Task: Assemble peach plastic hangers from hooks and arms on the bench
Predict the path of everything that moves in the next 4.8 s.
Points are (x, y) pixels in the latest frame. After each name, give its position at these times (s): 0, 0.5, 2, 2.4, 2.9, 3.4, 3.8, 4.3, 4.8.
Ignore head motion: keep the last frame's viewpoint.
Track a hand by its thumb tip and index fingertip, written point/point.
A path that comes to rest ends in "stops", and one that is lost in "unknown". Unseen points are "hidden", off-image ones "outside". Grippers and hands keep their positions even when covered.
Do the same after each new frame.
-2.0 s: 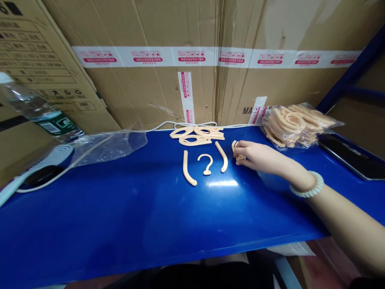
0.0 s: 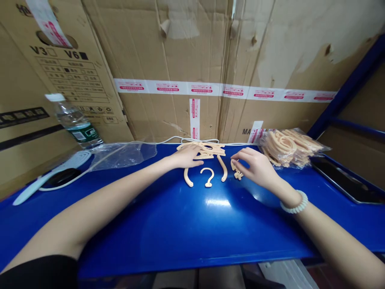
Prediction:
peach folding hanger: (202, 155) (204, 151) (183, 168) (179, 186) (177, 201) (177, 203) (175, 205) (176, 191) (179, 189)
small peach hanger extension: hidden hidden (232, 154) (224, 168) (220, 183) (224, 199) (231, 217) (239, 157) (238, 165)
left hand: (203, 162)/(206, 152) (204, 156)/(205, 147) (194, 176)/(190, 183) (203, 185)/(200, 193) (204, 193)/(197, 207) (204, 195)/(198, 209) (205, 194)/(198, 210) (203, 182)/(203, 186) (199, 183)/(204, 179)
right hand: (234, 161)/(232, 162) (237, 156)/(235, 158) (221, 169)/(223, 168) (212, 183)/(214, 182) (212, 192)/(209, 196) (217, 197)/(209, 204) (215, 199)/(214, 209) (241, 162)/(239, 152) (243, 166)/(239, 162)

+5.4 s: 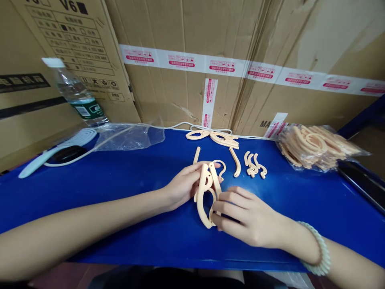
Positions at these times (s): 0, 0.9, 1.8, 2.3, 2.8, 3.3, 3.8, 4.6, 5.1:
peach folding hanger: (207, 195) (208, 181) (204, 178) (205, 176) (214, 175) (210, 169) (211, 169) (214, 186) (209, 185)
curved peach hanger arm: (216, 183) (252, 174) (236, 160) (240, 160) (244, 162) stops
peach hanger hook: hidden hidden hidden hidden hidden (217, 200) (215, 197) (204, 206) (197, 211)
small peach hanger extension: hidden hidden hidden hidden hidden hidden (236, 181) (244, 205) (229, 195)
left hand: (213, 167)/(219, 167) (214, 171)/(214, 179) (209, 165)/(208, 177) (214, 174)/(212, 174) (215, 179)/(219, 168) (210, 173)/(215, 167) (210, 175)/(216, 167) (212, 187)/(214, 183) (214, 182)/(205, 188)
right hand: (220, 223)/(213, 220) (227, 195)/(227, 202) (237, 172)/(229, 172) (237, 173)/(228, 174) (231, 195)/(214, 186) (232, 193)/(221, 185) (239, 179)/(231, 169) (225, 189)/(221, 198) (229, 194)/(226, 203)

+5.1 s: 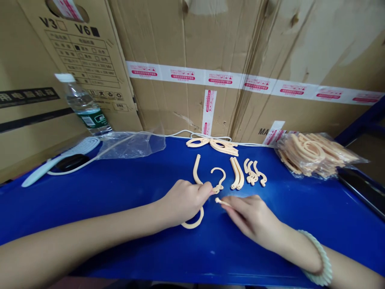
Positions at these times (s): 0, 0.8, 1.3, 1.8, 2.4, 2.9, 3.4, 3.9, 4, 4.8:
peach folding hanger: (208, 193) (195, 191) (205, 193) (209, 196) (200, 190) (197, 188) (185, 157) (193, 170) (193, 170) (196, 168)
peach hanger hook: (196, 221) (209, 188) (217, 184) (235, 180) (233, 185) (230, 188) (227, 176) (223, 178) (225, 178) (216, 171)
small peach hanger extension: (226, 204) (247, 163) (248, 167) (248, 167) (248, 167) (248, 167) hidden hidden hidden hidden
left hand: (212, 190)/(204, 197) (198, 165)/(199, 169) (206, 171)/(205, 170) (211, 197)/(221, 184) (217, 207)/(216, 208) (212, 208)/(208, 217) (199, 173)/(201, 177) (192, 184)/(196, 186) (193, 187)/(197, 185) (201, 184)/(200, 183)
right hand: (226, 203)/(224, 212) (257, 175)/(239, 171) (224, 214)/(216, 205) (226, 209)/(225, 204) (221, 218)/(224, 210) (219, 223)/(219, 215) (226, 192)/(219, 187) (224, 191)/(220, 186) (225, 192)/(221, 186) (227, 189)/(216, 179)

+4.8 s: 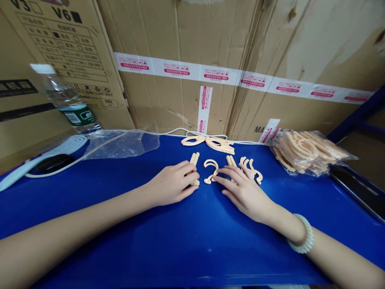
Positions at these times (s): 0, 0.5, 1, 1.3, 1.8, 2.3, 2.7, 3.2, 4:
peach folding hanger: (193, 140) (193, 140) (193, 140) (193, 140) (196, 141) (190, 138) (220, 175) (221, 196) (212, 194)
curved peach hanger arm: (233, 162) (237, 172) stops
left hand: (198, 184)/(197, 183) (207, 200)/(210, 190) (209, 202)/(215, 190) (207, 202)/(215, 193) (194, 147)/(195, 144) (188, 144)/(184, 142) (212, 184)/(209, 176) (212, 189)/(211, 185) (215, 193)/(209, 195)
right hand: (224, 188)/(213, 179) (243, 176)/(234, 174) (256, 174)/(247, 165) (252, 183)/(243, 177) (250, 173)/(244, 169) (254, 166)/(249, 166) (234, 177)/(230, 178) (226, 193)/(230, 199) (238, 187)/(243, 181)

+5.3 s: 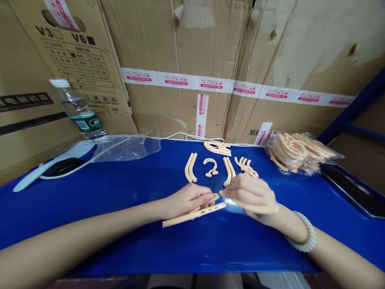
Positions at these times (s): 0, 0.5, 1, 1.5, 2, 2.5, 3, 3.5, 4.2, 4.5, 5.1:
peach folding hanger: (194, 214) (190, 204) (195, 201) (197, 196) (204, 196) (203, 195) (201, 189) (203, 185) (199, 183) (194, 181) (194, 180)
curved peach hanger arm: hidden hidden hidden hidden hidden hidden (209, 179) (214, 176) (240, 177) (250, 166) (235, 169)
small peach hanger extension: (251, 206) (249, 156) (248, 166) hidden hidden hidden hidden hidden hidden hidden hidden
left hand: (217, 195)/(208, 210) (208, 178)/(212, 189) (208, 184)/(212, 182) (206, 179)/(210, 173) (211, 185)/(210, 183) (209, 183)/(210, 181) (206, 179)/(207, 174) (208, 183)/(208, 180) (204, 176)/(200, 193) (200, 171)/(196, 186) (200, 170)/(195, 183)
right hand: (234, 193)/(225, 199) (249, 166)/(246, 149) (249, 167)/(247, 156) (209, 224)/(204, 225) (235, 178)/(230, 168) (245, 173)/(243, 170) (213, 212)/(209, 214) (218, 200)/(214, 205) (223, 198)/(219, 205) (237, 174)/(232, 175) (242, 176)/(233, 182)

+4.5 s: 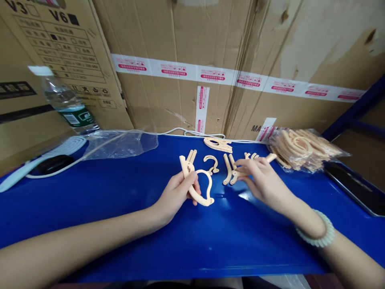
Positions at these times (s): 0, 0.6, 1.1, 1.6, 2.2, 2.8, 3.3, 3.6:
peach folding hanger: (196, 183) (195, 182) (204, 181) (210, 177) (206, 192) (206, 193) (190, 196) (193, 189)
curved peach hanger arm: (256, 165) (238, 167) (240, 169) stops
small peach hanger extension: hidden hidden hidden (213, 186) (235, 203) (230, 193) (261, 153) (252, 160)
left hand: (201, 171)/(197, 186) (201, 170)/(196, 183) (208, 184)/(207, 185) (205, 180)/(213, 175) (202, 189)/(210, 184) (209, 187)/(204, 195) (203, 174)/(204, 179) (195, 167)/(193, 169)
right hand: (241, 174)/(235, 174) (245, 175)/(236, 180) (232, 193)/(213, 182) (232, 194)/(220, 173) (221, 191)/(216, 194) (220, 195)/(226, 209) (259, 153)/(256, 159) (252, 160)/(246, 163)

